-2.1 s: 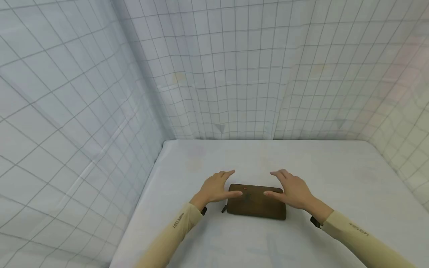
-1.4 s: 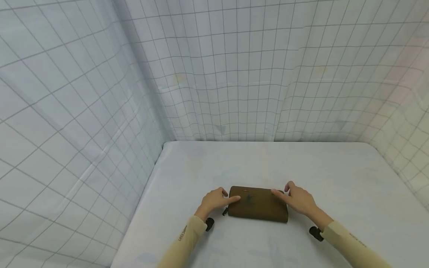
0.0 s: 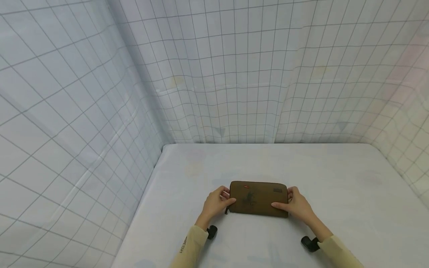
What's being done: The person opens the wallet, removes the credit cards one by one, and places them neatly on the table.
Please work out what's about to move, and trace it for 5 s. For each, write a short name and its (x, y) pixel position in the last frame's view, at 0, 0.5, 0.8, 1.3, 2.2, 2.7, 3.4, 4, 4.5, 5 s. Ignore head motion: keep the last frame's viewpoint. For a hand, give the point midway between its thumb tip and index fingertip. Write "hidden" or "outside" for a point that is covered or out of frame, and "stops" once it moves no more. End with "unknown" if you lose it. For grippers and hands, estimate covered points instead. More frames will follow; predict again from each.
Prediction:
left hand: (227, 196) (226, 194) (224, 195) (221, 207) (219, 210) (218, 211) (219, 206) stops

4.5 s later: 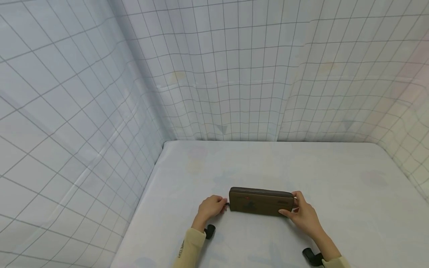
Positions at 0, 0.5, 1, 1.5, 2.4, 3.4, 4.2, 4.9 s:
left hand: (218, 204) (219, 205) (217, 206) (216, 206) (215, 199) (221, 195) (225, 194) (227, 195)

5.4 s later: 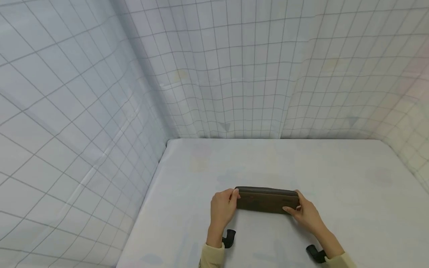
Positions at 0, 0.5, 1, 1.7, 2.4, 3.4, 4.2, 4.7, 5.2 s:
left hand: (231, 194) (232, 194) (232, 195) (257, 194) (274, 197) (277, 200) (249, 202) (239, 193) (239, 199)

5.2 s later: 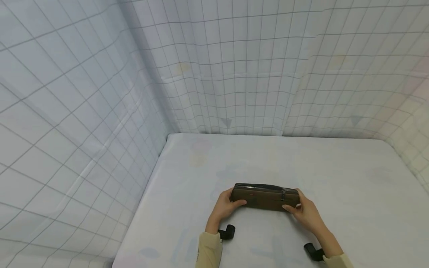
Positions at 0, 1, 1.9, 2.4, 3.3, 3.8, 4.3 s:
right hand: (278, 199) (276, 193) (285, 189) (287, 190) (292, 191) (296, 193) (299, 198)

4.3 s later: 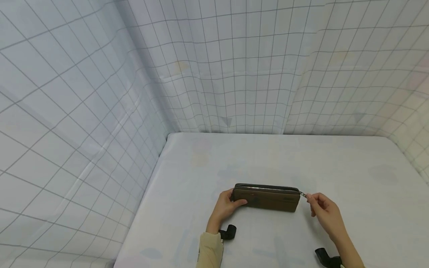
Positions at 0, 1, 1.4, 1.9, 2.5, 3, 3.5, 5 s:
right hand: (300, 198) (295, 205) (294, 210) (295, 214) (297, 217) (299, 219) (300, 197) (284, 191)

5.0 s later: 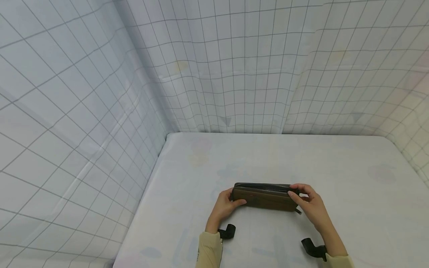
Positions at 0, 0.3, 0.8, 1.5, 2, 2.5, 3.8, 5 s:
left hand: (239, 197) (239, 197) (239, 196) (233, 187) (230, 186) (231, 186) (231, 194) (232, 194)
right hand: (283, 190) (283, 190) (282, 190) (282, 190) (282, 191) (282, 191) (283, 200) (282, 190)

